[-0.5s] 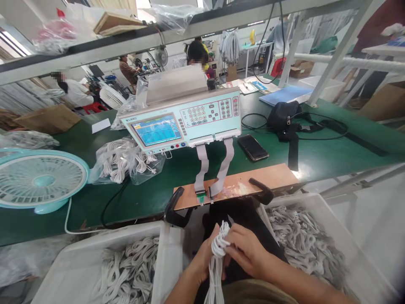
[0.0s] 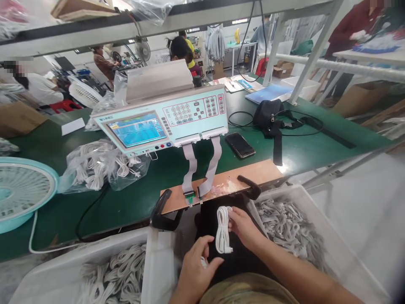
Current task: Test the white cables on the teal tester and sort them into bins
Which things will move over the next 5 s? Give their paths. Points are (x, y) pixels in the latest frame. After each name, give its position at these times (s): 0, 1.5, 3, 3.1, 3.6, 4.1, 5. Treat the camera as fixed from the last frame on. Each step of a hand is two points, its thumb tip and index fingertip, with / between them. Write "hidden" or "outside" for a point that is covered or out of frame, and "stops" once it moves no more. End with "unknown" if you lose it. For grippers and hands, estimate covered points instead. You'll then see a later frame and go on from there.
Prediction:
coiled white cable: (223, 230) (204, 222) (201, 221) (202, 221) (248, 236) hidden hidden
coiled white cable: (204, 263) (200, 250) (197, 248) (197, 249) (208, 262) (227, 244) (213, 264)
left hand: (217, 256)/(213, 242) (198, 214)/(201, 221) (190, 207)/(193, 218) (190, 207)/(192, 219) (197, 217)/(206, 223) (217, 227)/(219, 221) (216, 244)/(211, 251)
right hand: (226, 210)/(227, 217) (203, 208)/(205, 216) (194, 211)/(197, 209) (195, 209)/(197, 208) (241, 223)/(249, 229) (221, 244)/(217, 244) (221, 263)/(219, 256)

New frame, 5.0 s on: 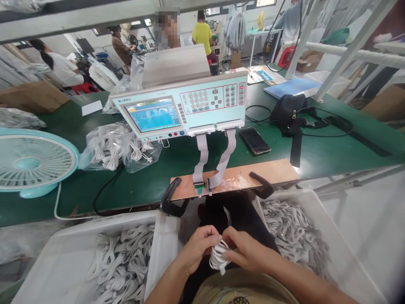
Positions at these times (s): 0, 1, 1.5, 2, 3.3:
coiled white cable: (219, 255) (217, 235) (210, 222) (211, 221) (206, 217)
left hand: (223, 237)/(217, 242) (215, 239)/(219, 242) (209, 208)/(208, 211) (209, 207)/(209, 214) (204, 201)/(209, 201)
right hand: (226, 256)/(225, 248) (219, 224)/(216, 228) (213, 202)/(212, 208) (210, 201)/(212, 207) (209, 200)/(209, 204)

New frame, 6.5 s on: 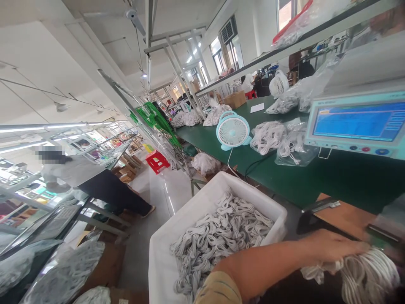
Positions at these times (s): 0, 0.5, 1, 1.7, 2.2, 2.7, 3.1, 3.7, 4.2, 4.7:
coiled white cable: hidden hidden outside outside outside outside (402, 301) outside stops
coiled white cable: hidden hidden outside outside outside outside outside (352, 279) (357, 283) (360, 286)

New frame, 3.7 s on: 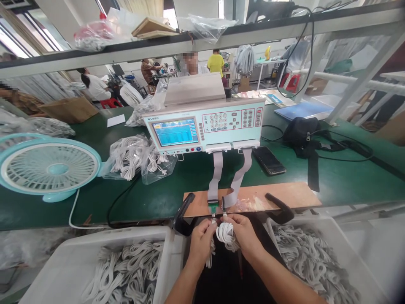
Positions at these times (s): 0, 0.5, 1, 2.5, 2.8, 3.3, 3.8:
coiled white cable: (210, 254) (213, 253) (214, 254) (235, 277) (237, 277) (228, 243) (226, 241)
left hand: (216, 222)/(217, 234) (215, 221)/(219, 229) (216, 216)/(218, 228) (230, 257)/(230, 255) (238, 263)/(232, 256) (223, 227)/(220, 230) (221, 226)/(224, 233)
right hand: (223, 217)/(222, 223) (223, 218)/(222, 223) (223, 219)/(222, 225) (240, 269)/(237, 270) (236, 255)/(233, 261) (227, 222)/(227, 229) (225, 220)/(228, 229)

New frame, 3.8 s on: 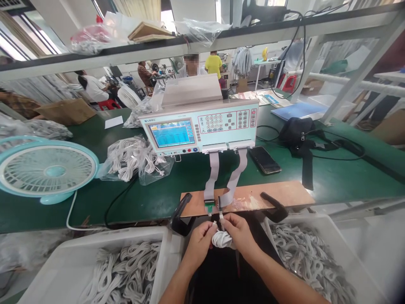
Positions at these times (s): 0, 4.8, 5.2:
coiled white cable: hidden (226, 268) (234, 257)
coiled white cable: hidden (216, 293) (205, 288)
left hand: (217, 225)/(220, 231) (225, 239)/(232, 255) (218, 270)/(217, 246)
right hand: (220, 219)/(224, 227) (234, 273)/(228, 259) (237, 251)/(234, 262)

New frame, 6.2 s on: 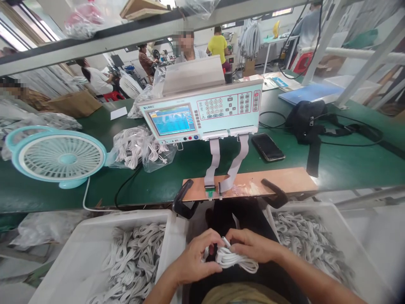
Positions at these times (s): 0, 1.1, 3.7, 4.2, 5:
coiled white cable: (236, 259) (220, 220) hidden hidden hidden
coiled white cable: (206, 253) (213, 238) hidden hidden (232, 233)
left hand: (221, 267)/(226, 250) (216, 207)/(217, 217) unknown
right hand: (231, 250)/(228, 252) (219, 203)/(221, 210) unknown

